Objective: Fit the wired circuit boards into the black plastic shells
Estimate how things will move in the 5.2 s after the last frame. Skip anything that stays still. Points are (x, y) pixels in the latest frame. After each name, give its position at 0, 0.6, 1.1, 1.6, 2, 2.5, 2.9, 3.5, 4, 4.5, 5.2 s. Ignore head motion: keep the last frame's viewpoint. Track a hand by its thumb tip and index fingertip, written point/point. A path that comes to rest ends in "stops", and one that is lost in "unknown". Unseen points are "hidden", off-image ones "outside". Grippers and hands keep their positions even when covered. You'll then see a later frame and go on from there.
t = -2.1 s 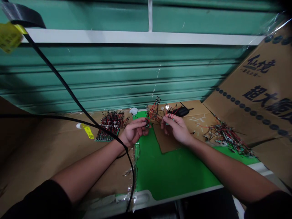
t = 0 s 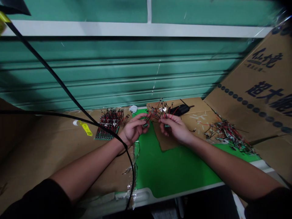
strip of wired circuit boards: (150, 117) (150, 119) (149, 122) (149, 121) (151, 127) (151, 128) (152, 132) (154, 136) (152, 132) (151, 131) (151, 130)
short strip of wired circuit boards: (166, 119) (165, 120) (164, 122) (166, 120) (172, 113) (171, 114) (167, 113) (164, 119) (161, 126) (161, 126) (160, 124)
left hand: (147, 123)/(148, 116) (146, 125)/(147, 119) (147, 128)/(151, 122) (145, 125)/(147, 118) (149, 131)/(152, 126) (149, 130)/(154, 126) (150, 135)/(155, 130) (152, 140)/(157, 134) (156, 127)/(153, 128) (157, 128)/(151, 133) (155, 128)/(152, 131)
right hand: (161, 119)/(161, 121) (159, 122)/(160, 123) (158, 122)/(159, 124) (161, 116)/(163, 120) (167, 112)/(168, 114) (166, 115)/(168, 116) (163, 119)/(165, 121) (160, 126)/(160, 128) (156, 124)/(157, 125) (155, 126)/(155, 127) (157, 125)/(158, 128)

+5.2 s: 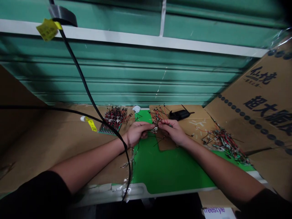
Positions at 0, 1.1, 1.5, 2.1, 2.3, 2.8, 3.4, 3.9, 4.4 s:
black plastic shell: (180, 115) (180, 115) (180, 115) (178, 115) (178, 116) (172, 120) (173, 120) (172, 123) (171, 124)
strip of wired circuit boards: (152, 128) (151, 135) (143, 132) (142, 124) (141, 126) (141, 119) (150, 121) (150, 122) (154, 124)
short strip of wired circuit boards: (161, 122) (199, 99) (204, 110) (202, 113) stops
left hand: (156, 127)/(152, 130) (152, 135)/(154, 133) (140, 131)/(140, 131) (141, 127)/(140, 122) (140, 132)/(139, 126) (141, 124)/(139, 118) (151, 123)/(145, 118) (154, 125)/(151, 121) (158, 128)/(154, 123)
right hand: (158, 125)/(158, 128) (200, 104)/(199, 105) (202, 114)/(210, 113) (184, 119)/(178, 111) (180, 123)/(182, 117) (164, 128)/(174, 118) (168, 130)/(174, 117) (167, 129)/(176, 119) (159, 129)/(159, 133)

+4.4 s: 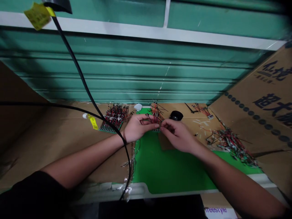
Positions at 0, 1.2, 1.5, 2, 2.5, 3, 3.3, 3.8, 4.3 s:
strip of wired circuit boards: (156, 122) (158, 122) (159, 122) (145, 108) (151, 132) (143, 156) (142, 155) (148, 129) (143, 175)
single wired circuit board: hidden hidden hidden (173, 119) (186, 109) (178, 116) (163, 119) (158, 129) (156, 123)
left hand: (160, 127)/(156, 121) (163, 130)/(157, 125) (162, 132)/(156, 127) (148, 113)/(144, 113) (145, 137)/(147, 138) (138, 162)/(140, 161) (146, 160)/(139, 155) (143, 137)/(142, 139) (145, 183)/(146, 177)
right hand: (161, 128)/(161, 132) (162, 127)/(163, 131) (160, 130)/(163, 132) (171, 118)/(173, 122) (186, 109)/(188, 114) (178, 114)/(180, 119) (168, 129)/(171, 132) (162, 132)/(165, 136) (159, 130)/(161, 133)

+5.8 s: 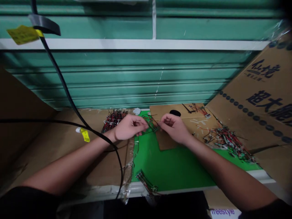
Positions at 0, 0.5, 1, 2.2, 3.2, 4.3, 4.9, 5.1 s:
black plastic shell: (174, 114) (174, 114) (174, 114) (174, 114) (174, 114) (174, 114) (174, 114) (174, 125)
single wired circuit board: (158, 123) (166, 116) (167, 122) (159, 131) (161, 132) (161, 135) (182, 105) (176, 108)
right hand: (157, 123)/(162, 125) (166, 117)/(166, 113) (168, 124)/(168, 121) (161, 133)/(163, 133) (163, 132)/(163, 132) (166, 140)/(160, 137) (181, 108)/(182, 106) (176, 112)/(177, 110)

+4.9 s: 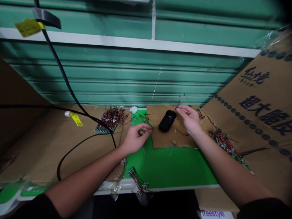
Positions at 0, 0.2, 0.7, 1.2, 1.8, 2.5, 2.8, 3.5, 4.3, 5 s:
black plastic shell: (167, 121) (166, 123) (159, 139) (156, 140) (153, 133) (152, 134) (153, 133) (152, 134) (149, 142) (150, 142)
single wired circuit board: (177, 106) (172, 109) (158, 122) (163, 119) (174, 121) (163, 130) (163, 131) (162, 130) (159, 137) (159, 137)
left hand: (155, 132)/(152, 131) (157, 133)/(153, 141) (161, 140)/(154, 141) (159, 142)/(155, 139) (155, 132)/(154, 133) (156, 134)/(153, 133) (156, 133)/(155, 133) (156, 134)/(154, 134) (158, 135)/(154, 135) (157, 135)/(151, 138)
right hand: (176, 109)/(178, 107) (171, 112)/(173, 110) (159, 125)/(160, 122) (165, 121)/(163, 118) (161, 129)/(160, 126) (162, 131)/(157, 130) (163, 131)/(158, 130) (163, 131)/(158, 129) (154, 137)/(157, 135) (153, 139)/(157, 137)

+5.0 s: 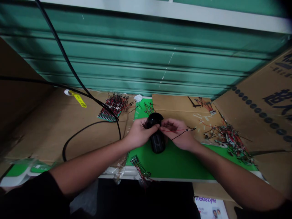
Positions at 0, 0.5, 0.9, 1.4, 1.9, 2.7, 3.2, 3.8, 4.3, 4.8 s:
black plastic shell: (156, 133) (157, 132) (157, 133) (154, 130) (153, 130) (154, 131) (154, 130) (153, 127) (158, 140) (160, 144)
single wired circuit board: (164, 128) (163, 127) (164, 127) (159, 124) (156, 125) (161, 125) (159, 129) (157, 124) (167, 128) (166, 130)
left hand: (163, 126)/(155, 129) (164, 125)/(157, 126) (163, 127)/(159, 127) (158, 120)/(154, 123) (157, 120)/(153, 123) (160, 123)/(156, 124) (160, 122)/(156, 125) (158, 123)/(154, 123) (163, 138)/(164, 126) (167, 136)/(167, 129)
right hand: (158, 130)/(161, 128) (158, 129)/(160, 128) (158, 130)/(161, 131) (166, 136)/(164, 123) (161, 144)/(159, 135) (170, 122)/(169, 122) (164, 142)/(163, 137) (172, 144)/(168, 128) (167, 129)/(167, 128) (163, 129)/(163, 130)

